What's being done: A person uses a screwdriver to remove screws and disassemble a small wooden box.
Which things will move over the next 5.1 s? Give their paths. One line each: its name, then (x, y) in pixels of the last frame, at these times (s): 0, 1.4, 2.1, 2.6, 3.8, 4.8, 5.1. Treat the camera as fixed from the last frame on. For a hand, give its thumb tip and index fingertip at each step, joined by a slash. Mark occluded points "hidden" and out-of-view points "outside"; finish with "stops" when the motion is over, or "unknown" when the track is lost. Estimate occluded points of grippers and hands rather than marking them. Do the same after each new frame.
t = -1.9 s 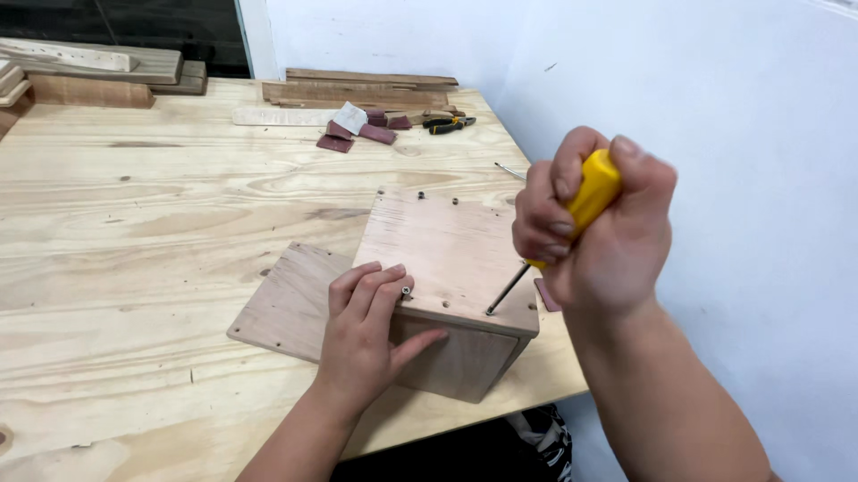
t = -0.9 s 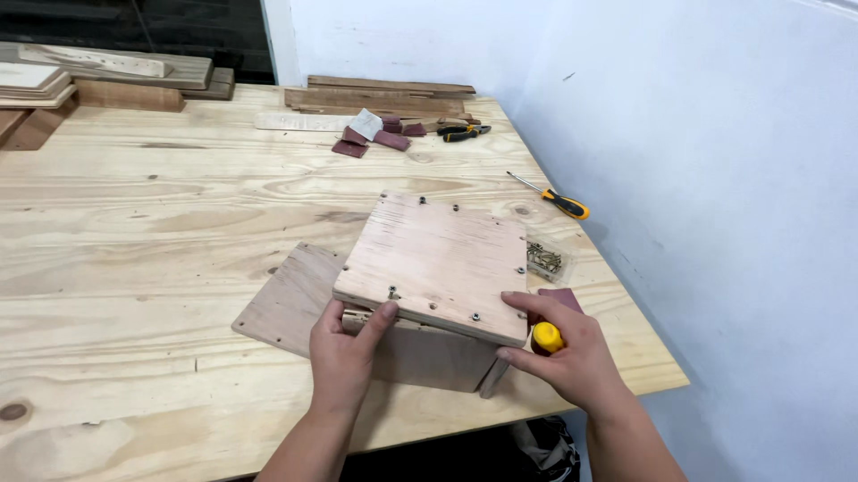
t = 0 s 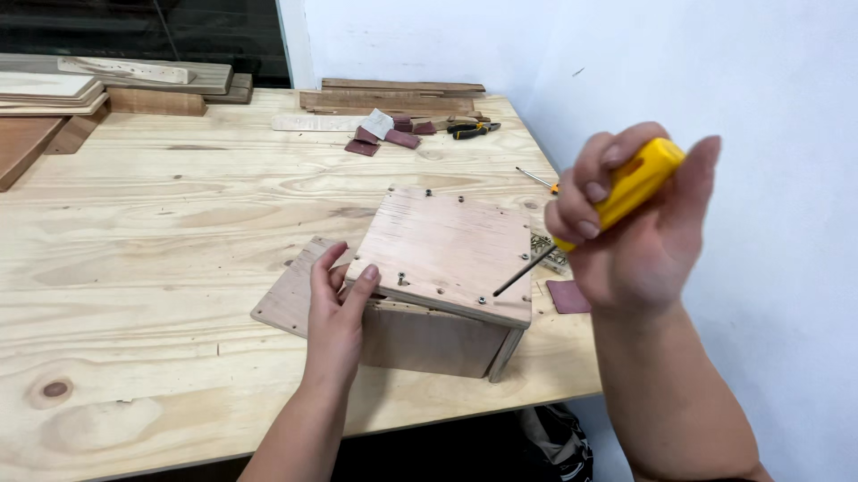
yellow screwdriver: (601, 212) (518, 199) (510, 209) (516, 186) (651, 199) (561, 277) (553, 290)
wooden box: (442, 278) (437, 276) (441, 275) (439, 271) (451, 273) (477, 237) (459, 266)
plywood panel with a chipped corner: hidden hidden hidden hidden hidden (415, 141) (449, 223)
small metal screw: (481, 300) (465, 295) (451, 293) (456, 284) (494, 315) hidden hidden
small metal screw: (428, 193) (428, 193) (428, 193) (428, 193) (448, 190) (485, 177) (458, 285)
left hand: (369, 270)/(345, 243) (387, 271)/(368, 240) (390, 275)/(371, 241) (392, 273)/(367, 241) (399, 262)/(379, 232) (420, 293)/(416, 243) (428, 351)/(419, 305)
right hand: (714, 144)/(616, 170) (523, 126)/(563, 120) (523, 109)/(568, 132) (527, 110)/(535, 138) (672, 179)/(684, 181) (530, 286)/(547, 233) (524, 299)/(539, 287)

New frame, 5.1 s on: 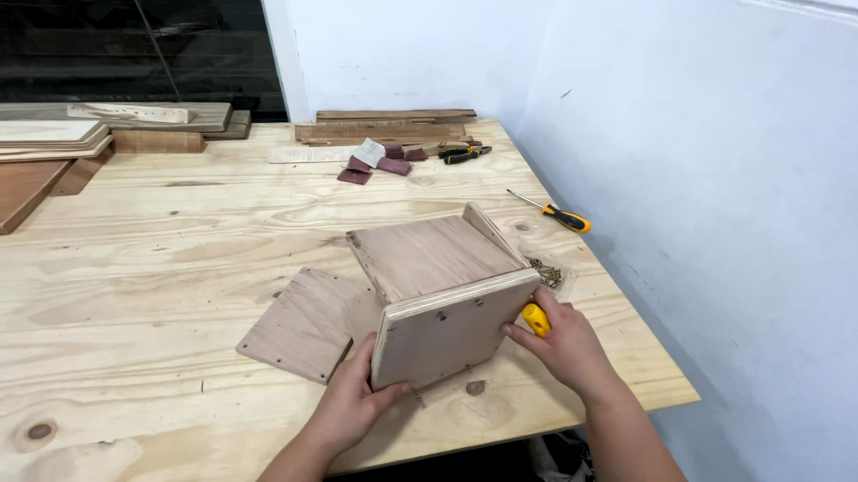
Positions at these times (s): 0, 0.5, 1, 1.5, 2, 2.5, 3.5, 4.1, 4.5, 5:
yellow screwdriver: (536, 319) (646, 331) (606, 441) (611, 430) (611, 436) (608, 439) (603, 418) (609, 408) (612, 411) (636, 370)
wooden box: (440, 297) (442, 307) (457, 311) (465, 323) (465, 320) (464, 319) (469, 321) (473, 335) (484, 330) (479, 345)
plywood panel with a chipped corner: (429, 254) (427, 273) (437, 288) (439, 295) (438, 293) (438, 293) (440, 294) (437, 278) (445, 287) (432, 277)
small metal screw: (441, 316) (455, 333) (499, 346) (512, 356) (515, 360) (515, 360) (503, 352) (504, 352) (512, 348) (502, 351)
left hand: (409, 386)/(401, 338) (448, 368)/(441, 343) (493, 387)/(476, 346) (462, 348)/(466, 359) (471, 351)/(467, 374) (473, 354)/(463, 377) (437, 322)/(443, 327) (456, 332)/(454, 355) (467, 332)/(479, 346) (408, 302)/(415, 295)
right hand: (506, 329)/(523, 316) (683, 319)/(666, 315) (606, 437)/(577, 445) (611, 426)/(578, 441) (613, 428)/(583, 446) (609, 424)/(582, 451) (604, 435)/(615, 457) (601, 422)/(653, 439) (620, 431)/(607, 433) (605, 398)/(627, 402)

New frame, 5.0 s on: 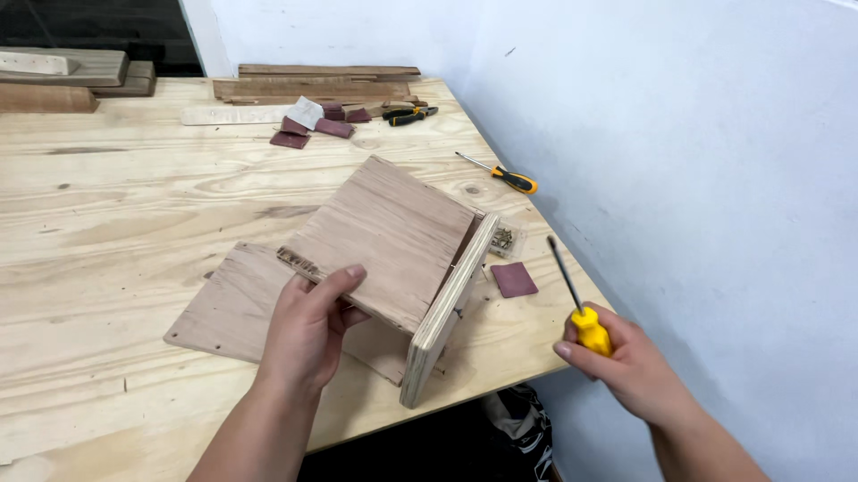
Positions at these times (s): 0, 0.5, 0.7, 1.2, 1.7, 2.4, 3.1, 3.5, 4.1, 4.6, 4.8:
yellow screwdriver: (585, 319) (480, 296) (484, 301) (514, 288) (521, 291) (548, 338) (516, 304) (488, 264) (471, 285) (519, 216) (541, 255)
wooden box: (436, 308) (422, 301) (422, 295) (424, 284) (401, 278) (422, 272) (431, 271) (426, 277) (438, 255) (432, 260) (425, 267)
plywood panel with a chipped corner: (382, 241) (377, 249) (380, 248) (373, 260) (252, 273) (267, 276) stops
small metal screw: (459, 312) hidden hidden hidden hidden hidden (485, 296) (457, 290) stops
left hand: (358, 269)/(365, 261) (313, 251)/(317, 255) (310, 256)/(305, 243) (342, 236)/(349, 240) (219, 256)/(230, 254) (450, 334)/(431, 264) (438, 340)/(421, 304) (420, 270)/(427, 259) (455, 300)/(446, 258) (441, 303)/(442, 268) (411, 303)/(427, 274)
right hand: (557, 347)/(577, 349) (455, 293)/(465, 297) (459, 296)/(472, 303) (477, 284)/(483, 292) (480, 291)/(486, 300) (565, 359)/(548, 339) (489, 325)/(497, 329) (458, 282)/(463, 273) (468, 291)/(470, 274) (513, 229)/(519, 223) (535, 265)/(532, 270)

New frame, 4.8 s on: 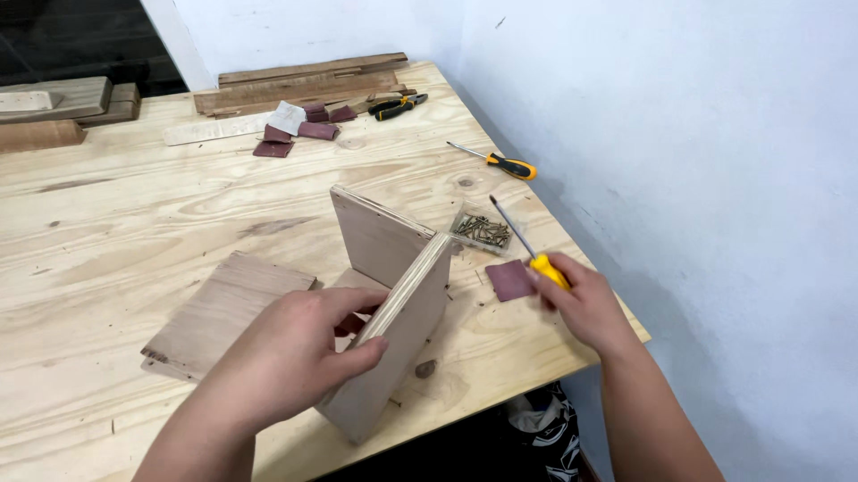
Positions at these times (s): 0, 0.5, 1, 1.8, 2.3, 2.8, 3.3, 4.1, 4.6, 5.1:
yellow screwdriver: (538, 261) (520, 350) (526, 343) (520, 333) (508, 317) (527, 321) (525, 335) (523, 335) (528, 322) (521, 311)
wooden box: (389, 305) (384, 325) (386, 323) (385, 322) (384, 321) (386, 318) (373, 311) (373, 311) (369, 293) (368, 293)
small metal screw: hidden (447, 294) (449, 291) (449, 288) (450, 286) (449, 285) hidden hidden hidden (442, 277)
left hand: (377, 346)/(399, 306) (421, 276)/(413, 266) (419, 275)/(416, 266) (416, 276)/(415, 263) (420, 279)/(417, 262) (419, 275)/(417, 257) (458, 337)/(457, 289) (507, 334)/(496, 317) (426, 303)/(412, 255) (407, 324)/(415, 262)
right hand: (531, 273)/(529, 277) (529, 352)/(518, 370) (532, 333)/(518, 360) (525, 345)/(514, 338) (548, 343)/(535, 320) (528, 332)/(535, 320) (528, 352)/(534, 320) (553, 344)/(524, 366) (554, 323)/(529, 351) (532, 328)/(537, 306)

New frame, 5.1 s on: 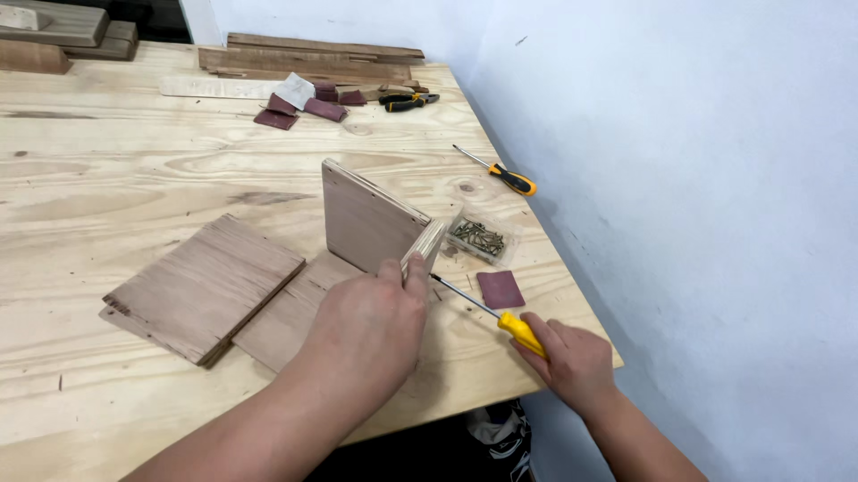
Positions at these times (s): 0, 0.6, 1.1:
left hand: (397, 316)/(415, 256) (384, 289)/(401, 257) (382, 279)/(396, 256)
right hand: (515, 340)/(523, 318) (506, 324)/(505, 324) (513, 321)/(495, 333)

